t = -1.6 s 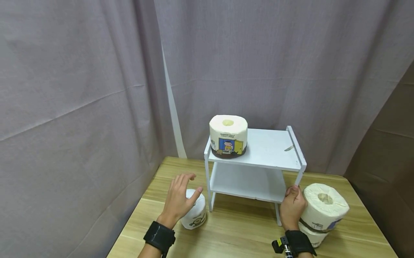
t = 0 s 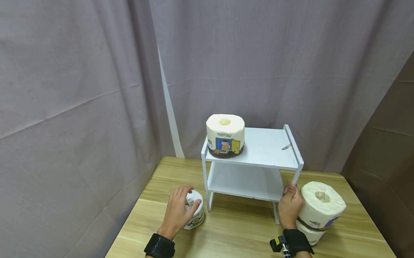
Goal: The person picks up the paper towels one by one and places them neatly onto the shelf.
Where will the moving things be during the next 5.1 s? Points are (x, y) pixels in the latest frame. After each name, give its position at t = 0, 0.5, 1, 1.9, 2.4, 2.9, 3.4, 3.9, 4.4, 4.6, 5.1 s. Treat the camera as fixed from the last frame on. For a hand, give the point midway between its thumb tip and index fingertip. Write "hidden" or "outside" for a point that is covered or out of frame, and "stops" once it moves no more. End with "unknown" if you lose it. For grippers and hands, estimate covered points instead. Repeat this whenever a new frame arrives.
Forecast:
left hand: (204, 194) (204, 196) (204, 199) (206, 200) (205, 202) (204, 202) (202, 205) (200, 208) (204, 208) (206, 208) (207, 209)

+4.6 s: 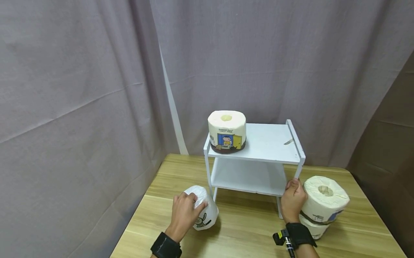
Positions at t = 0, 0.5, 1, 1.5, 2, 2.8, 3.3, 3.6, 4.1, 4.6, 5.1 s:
white wrapped paper roll with black print: (201, 208) (204, 205) (205, 203) (208, 202) (215, 198) (223, 192) (225, 184) (227, 180) (228, 175) stops
left hand: (209, 203) (211, 204) (212, 204) (215, 203) (221, 202) (230, 196) (231, 189) (233, 183) (233, 173) (232, 168) (234, 168)

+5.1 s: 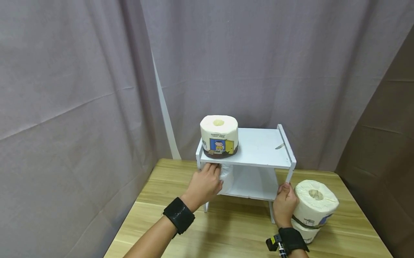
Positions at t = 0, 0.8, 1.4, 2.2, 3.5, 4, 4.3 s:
left hand: (227, 173) (235, 171) (235, 172) (231, 174) stops

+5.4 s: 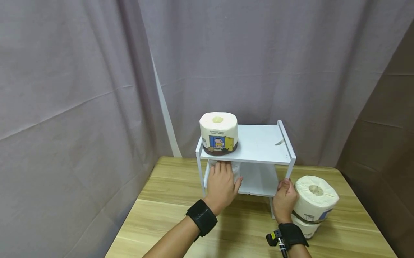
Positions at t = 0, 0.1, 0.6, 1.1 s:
left hand: (240, 169) (241, 169) (242, 162) (242, 155)

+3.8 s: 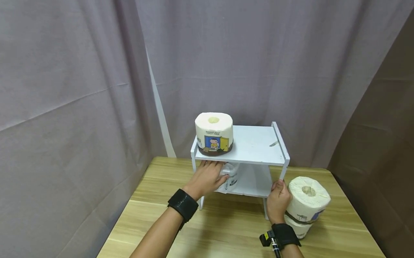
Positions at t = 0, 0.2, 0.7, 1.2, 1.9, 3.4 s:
left hand: (235, 165) (237, 164) (240, 164) (244, 155) (243, 156) (237, 159)

